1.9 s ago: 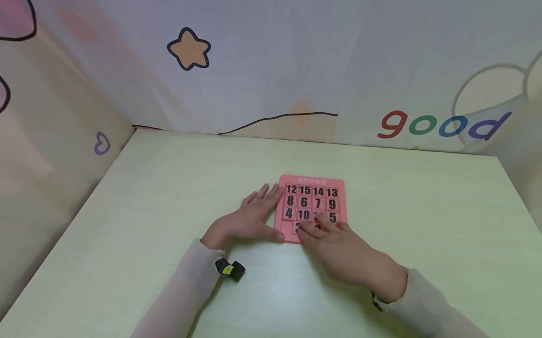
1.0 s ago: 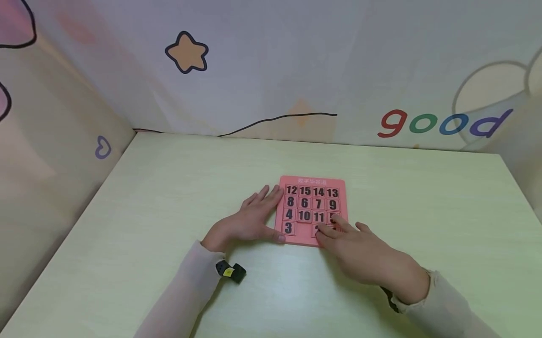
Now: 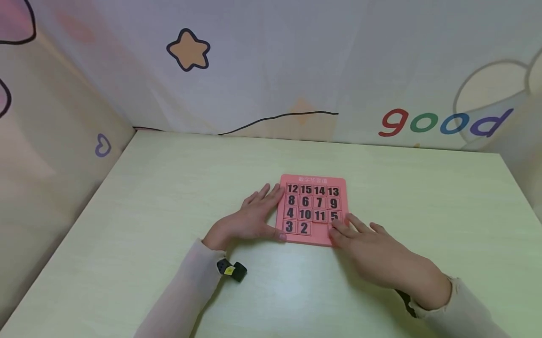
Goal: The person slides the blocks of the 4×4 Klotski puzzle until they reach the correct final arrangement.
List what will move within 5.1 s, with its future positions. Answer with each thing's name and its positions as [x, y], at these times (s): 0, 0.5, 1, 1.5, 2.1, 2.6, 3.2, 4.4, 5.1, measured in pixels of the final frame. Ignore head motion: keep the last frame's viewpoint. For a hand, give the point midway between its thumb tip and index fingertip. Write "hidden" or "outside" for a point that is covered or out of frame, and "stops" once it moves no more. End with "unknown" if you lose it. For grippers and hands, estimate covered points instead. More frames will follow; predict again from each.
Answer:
pink number 1 tile: [334, 230] [332, 230] [320, 229] stops
pink number 5 tile: [335, 217] [335, 217] [335, 217] [334, 219] [335, 231] stops
pink number 9 tile: [334, 204] [334, 204] [334, 204] [334, 204] [334, 205] [335, 207] [335, 218] hidden hidden
pink number 14 tile: [320, 191] [320, 191] [320, 191] [320, 191] [320, 191] [320, 191] [320, 191] [321, 191] [333, 192]
right hand: [336, 238] [340, 241] [328, 239] [339, 229] [332, 225] [333, 221] [331, 214] [316, 205] [324, 204]

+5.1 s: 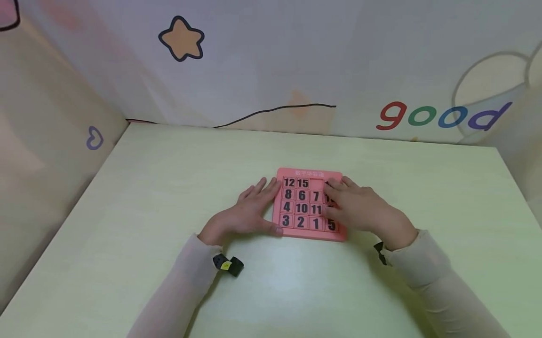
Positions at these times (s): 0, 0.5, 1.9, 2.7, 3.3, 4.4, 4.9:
pink number 15 tile: [303, 184] [303, 184] hidden [316, 184] stops
pink number 12 tile: [290, 183] [290, 183] [290, 183] [302, 183] stops
pink number 8 tile: [288, 194] [288, 194] [288, 194] [288, 194] [289, 184] stops
pink number 4 tile: [287, 207] [287, 207] [287, 207] [287, 207] [287, 207] [288, 201] [288, 195]
right hand: [320, 198] [297, 197] [292, 191] [294, 202] [291, 194] [290, 216] [289, 212]

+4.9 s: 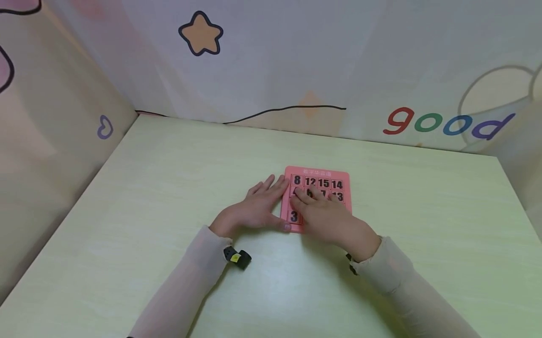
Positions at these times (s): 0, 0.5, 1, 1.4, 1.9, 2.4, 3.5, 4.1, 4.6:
pink number 3 tile: [294, 216] [294, 216] [294, 207] stops
pink number 2 tile: hidden hidden hidden hidden [309, 219] [294, 217] stops
pink number 1 tile: [324, 221] [324, 221] [324, 221] [324, 221] [324, 221] hidden [322, 221] [309, 219] [308, 220]
right hand: [296, 209] [301, 228] [298, 220] [299, 217] [314, 230] [301, 230] [326, 232] [313, 232] [331, 230]

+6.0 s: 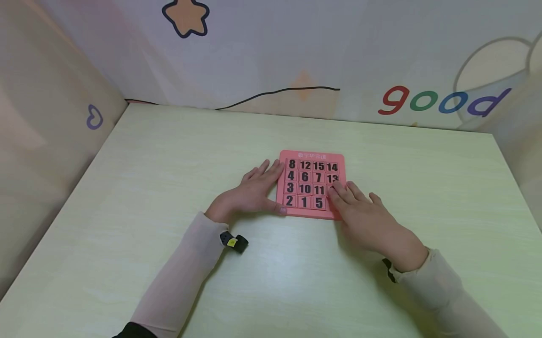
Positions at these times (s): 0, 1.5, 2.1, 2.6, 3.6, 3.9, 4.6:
pink number 9 tile: [334, 192] [334, 205] stops
pink number 13 tile: [333, 179] [333, 179] [333, 184] [332, 193] stops
pink number 14 tile: [332, 167] [332, 167] [332, 167] [332, 167] [332, 170] [333, 178] [332, 179]
right hand: [331, 205] [329, 193] [330, 198] [333, 209] [331, 179] [330, 188] [324, 181]

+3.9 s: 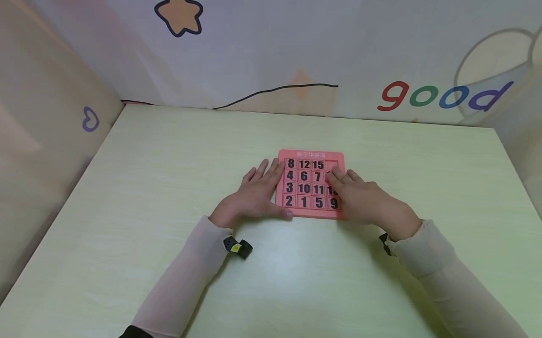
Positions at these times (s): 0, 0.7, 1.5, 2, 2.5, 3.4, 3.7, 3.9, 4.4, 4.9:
pink number 15 tile: [318, 165] [318, 165] [332, 166] stops
pink number 12 tile: [305, 164] [305, 164] [305, 164] [304, 164] [318, 166] stops
pink number 8 tile: [291, 163] [291, 163] [291, 163] [291, 163] [291, 163] [303, 164] stops
pink number 4 tile: [290, 176] [290, 176] [290, 176] [290, 176] [290, 176] [290, 176] [290, 176] [290, 176] [291, 171] [291, 163]
right hand: [330, 186] [324, 179] [329, 176] [307, 174] [325, 176] [306, 174] [313, 176] [304, 178] [294, 184] [295, 175]

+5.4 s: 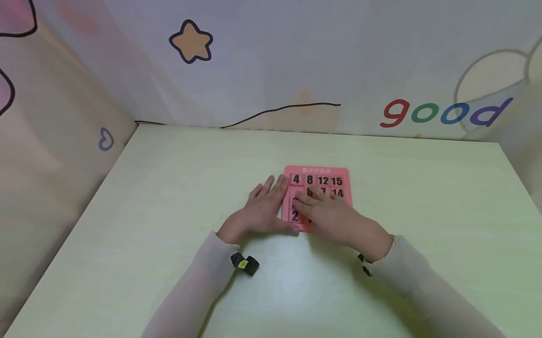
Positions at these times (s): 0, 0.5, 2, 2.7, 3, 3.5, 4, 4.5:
pink number 3 tile: [296, 203] [295, 200] [296, 191] stops
pink number 2 tile: [295, 216] [295, 216] [295, 214] [296, 203] stops
pink number 1 tile: [310, 218] [310, 218] [310, 218] [310, 218] [310, 218] [310, 217] [297, 216] [296, 216]
right hand: [301, 210] [300, 213] [302, 223] [302, 213] [312, 216] [320, 227] [307, 228] [314, 228]

